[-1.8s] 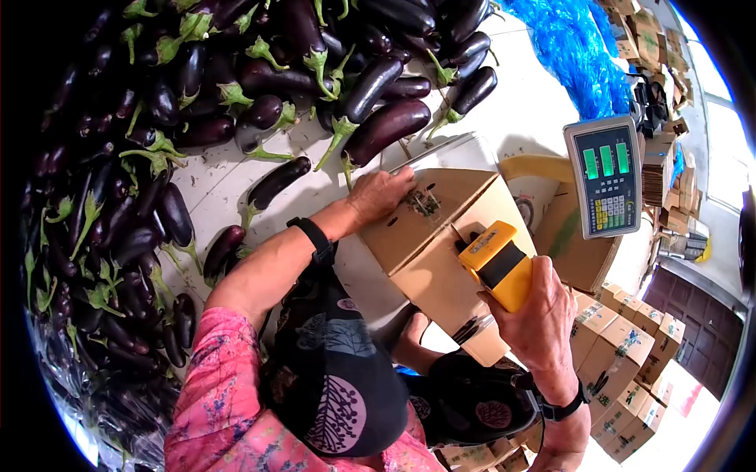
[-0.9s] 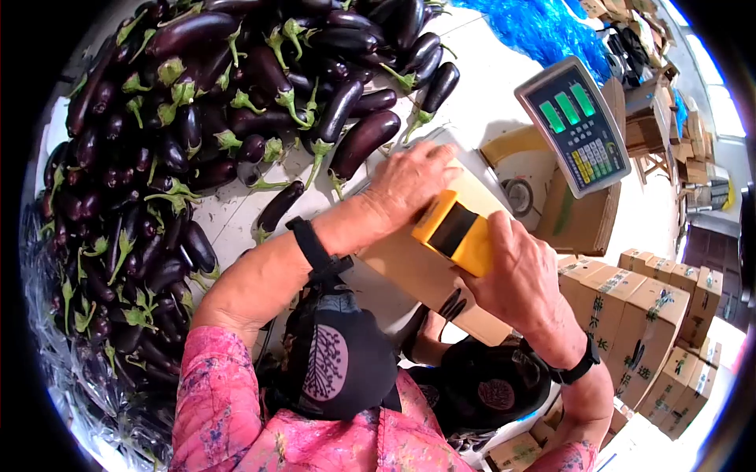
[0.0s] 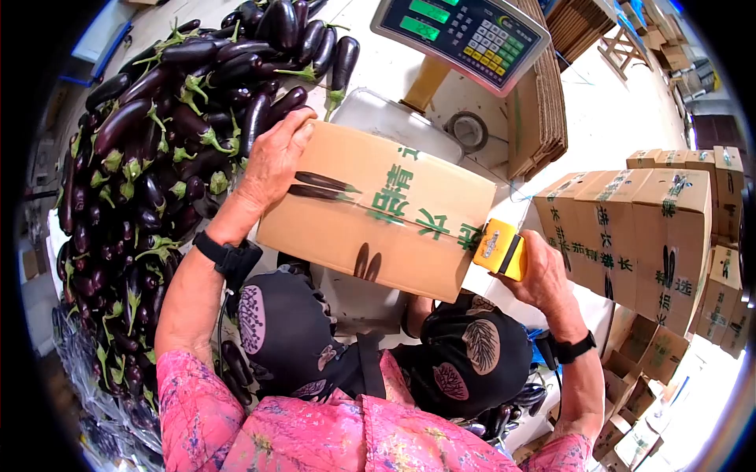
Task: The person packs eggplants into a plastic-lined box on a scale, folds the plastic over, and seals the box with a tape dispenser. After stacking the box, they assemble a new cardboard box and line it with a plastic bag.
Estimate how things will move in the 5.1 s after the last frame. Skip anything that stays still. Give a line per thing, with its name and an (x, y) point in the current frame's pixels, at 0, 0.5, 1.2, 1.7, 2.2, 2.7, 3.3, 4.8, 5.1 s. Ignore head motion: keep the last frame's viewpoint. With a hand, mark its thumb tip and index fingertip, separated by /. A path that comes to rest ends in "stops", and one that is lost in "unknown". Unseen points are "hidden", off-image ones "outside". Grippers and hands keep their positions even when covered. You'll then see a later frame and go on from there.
printed cardboard box of eggplants: (376, 210) (358, 212) (344, 207) (362, 212) (362, 212) (353, 208) (374, 218) (617, 301) (741, 274)
yellow tape dispenser: (501, 250) (471, 248) (477, 246) (496, 253) stops
left hand: (306, 126)/(310, 116) (312, 123)/(318, 110) (311, 123)/(319, 111) (376, 179)/(390, 150) (405, 185)/(415, 144) (281, 122)/(306, 108) (299, 147)/(322, 155) (586, 166)/(549, 155) unknown
right hand: (497, 271)/(519, 243) (465, 260)/(482, 234) (464, 243)/(471, 231) (506, 204)/(520, 181) (430, 202)/(461, 166) (421, 195)/(453, 154) (477, 199)/(448, 196) (645, 430)/(650, 387) unknown

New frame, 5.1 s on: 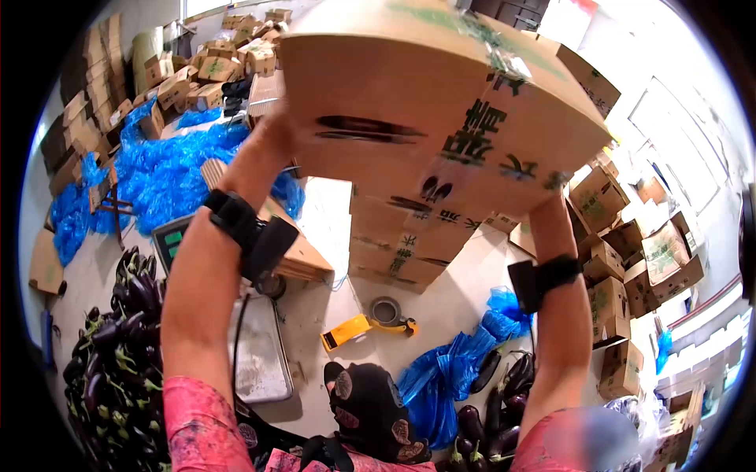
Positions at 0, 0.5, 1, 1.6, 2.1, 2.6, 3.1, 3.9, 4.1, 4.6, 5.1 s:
printed cardboard box of eggplants: (443, 106) (439, 122) (296, 198) stops
cardboard box marked 5+: hidden hidden hidden (249, 213) (260, 213) (285, 221) (259, 199) (187, 410) (178, 404) (180, 384) (183, 383)
stack of flattened cardboard boxes: (278, 230) (278, 230) (278, 230) (241, 215) (241, 217) (231, 224) (215, 269) stops
left hand: (297, 79)/(332, 89) (383, 143)/(368, 107) (355, 171)/(354, 153) (260, 235)/(235, 237) (251, 240)/(234, 238) (246, 250)/(230, 236) (148, 369)/(150, 364) (126, 347)/(119, 340) (117, 333)/(115, 321) (122, 339)/(118, 321) (154, 369)/(139, 345)
right hand: (561, 131)/(526, 122) (483, 162)/(493, 151) (477, 191)/(500, 179) (269, 256)/(272, 229) (286, 241)/(290, 234) (297, 227)/(312, 227) (359, 262)/(365, 239) (231, 438)/(225, 417) (222, 437)/(215, 413) (221, 401)/(229, 391) (206, 356)/(198, 338)

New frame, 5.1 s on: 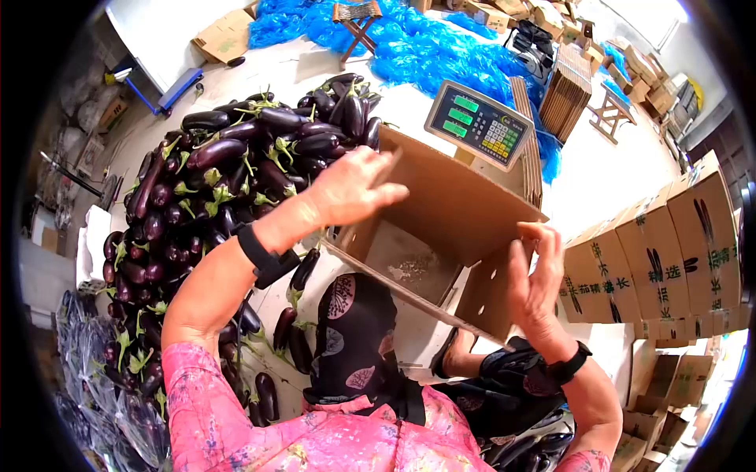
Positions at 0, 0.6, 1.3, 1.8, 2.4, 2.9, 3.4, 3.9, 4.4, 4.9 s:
yellow tape dispenser: (519, 298) (519, 298) (519, 298) (519, 298) (519, 298) (519, 298) (509, 300) (580, 249) (461, 206) (446, 205)
cardboard box marked 5+: (437, 242) (424, 229) (405, 243) (413, 234) (423, 238) (440, 239) (438, 246) (435, 240) (412, 234) (398, 235)
left hand: (399, 197)/(389, 158) (345, 195)/(358, 167) (340, 177)/(337, 186) (385, 149)/(397, 152) (392, 167)/(393, 165) (389, 158)/(387, 165) (398, 160)/(395, 170) (394, 162)/(394, 168) (386, 164)/(387, 164) (405, 178)/(414, 186)
right hand: (517, 246)/(525, 225) (408, 260)/(400, 217) (446, 244)/(472, 217) (442, 248)/(451, 239) (466, 223)/(484, 198) (525, 220)/(520, 215) (511, 308)/(513, 294) (564, 266)/(570, 248) (452, 242)/(466, 199) (444, 244)/(457, 196)

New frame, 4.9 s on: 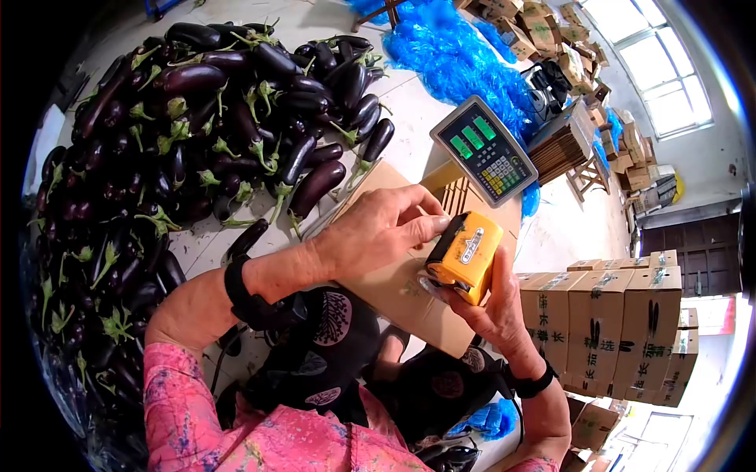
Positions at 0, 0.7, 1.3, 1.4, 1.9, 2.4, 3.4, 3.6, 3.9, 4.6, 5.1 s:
yellow tape dispenser: (464, 256) (472, 260) (455, 251) (457, 260) (426, 244) (425, 242) (424, 240) (419, 236) (475, 283) (477, 326) (468, 341)
cardboard box marked 5+: (402, 269) (402, 269) (402, 269) (402, 269) (402, 269) (369, 248) (367, 245) (402, 266) (445, 276) (516, 290) (520, 302)
left hand: (440, 219)/(438, 223) (423, 225)/(423, 232) (366, 162)/(362, 173) (318, 142)/(316, 153) (301, 158)/(300, 168) (343, 207)/(340, 205) (396, 163)/(392, 151) (409, 188)/(407, 164) (398, 187)/(391, 166) (402, 182)/(399, 157) (408, 183)/(406, 159)
right hand: (445, 292)/(472, 245) (445, 292)/(472, 247) (440, 290)/(475, 250) (445, 295)/(478, 259) (424, 275)/(455, 242) (420, 272)/(447, 241) (423, 269)/(452, 239) (432, 270)/(459, 241) (489, 315)/(514, 290) (482, 341)/(498, 320) (477, 355)/(492, 338)

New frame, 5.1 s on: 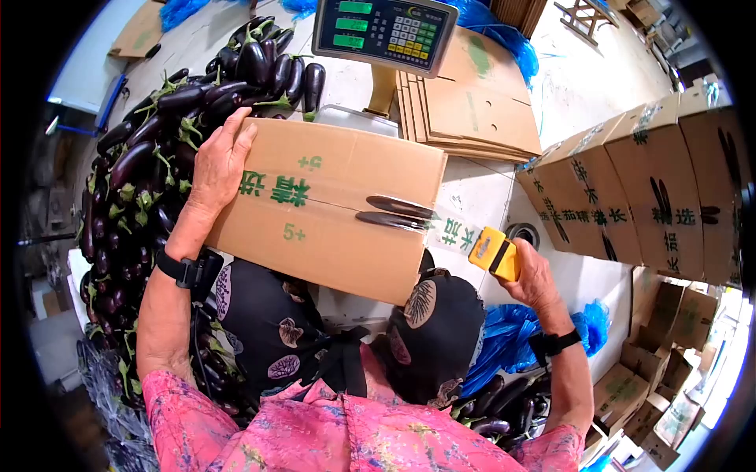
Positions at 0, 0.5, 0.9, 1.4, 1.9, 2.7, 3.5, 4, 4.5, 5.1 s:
yellow tape dispenser: (495, 255) (449, 214) (496, 261) stops
cardboard box marked 5+: (328, 206) (333, 205) (342, 199) (339, 192) (323, 200) (286, 202) (303, 185) (302, 187) (311, 187) (305, 199)
stack of flattened cardboard boxes: (470, 97) (470, 97) (470, 97) (470, 97) (470, 97) (470, 97) (484, 67) (495, 48) (489, 45) (484, 43)
left hand: (250, 128)/(247, 107) (249, 126)/(247, 105) (249, 123)/(246, 106) (245, 118)/(243, 108) (184, 130)/(209, 124) (218, 169)/(231, 147) (229, 157)/(242, 141) (230, 161)/(242, 137) (238, 151)/(251, 127) (240, 158)/(250, 135)
right hand: (500, 273)/(512, 245) (468, 224)/(467, 209) (468, 201)/(481, 180) (425, 170)/(420, 162) (483, 88)/(464, 83) (445, 156)/(447, 130) (466, 101)/(470, 79) (522, 89)/(528, 67) (512, 86)/(533, 91) (525, 78)/(541, 73)

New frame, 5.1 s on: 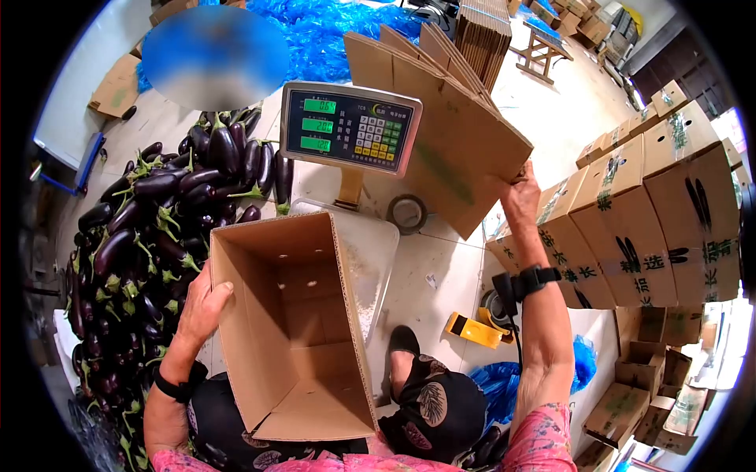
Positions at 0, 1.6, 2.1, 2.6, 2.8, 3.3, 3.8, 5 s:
cardboard box marked 5+: (293, 328) (247, 366) (270, 352) (306, 327) (304, 332) (367, 380) stops
stack of flattened cardboard boxes: (446, 130) (439, 181) stops
blue plastic bag: hidden hidden hidden hidden hidden (486, 409) (489, 407) (551, 471)
left hand: (225, 284)/(230, 257) (238, 283)/(241, 254) (226, 285)/(234, 279) (270, 291)/(279, 285) (248, 289)/(262, 287) (182, 296)/(180, 304) (237, 369)/(237, 360) outside/(504, 463)
right hand: (489, 169)/(504, 156) (327, 314)/(354, 274) (386, 276)/(384, 278) (361, 306)/(361, 301) (397, 315)/(405, 313) (522, 405)/(527, 402) (478, 404)/(488, 406) (560, 448)/(561, 439)

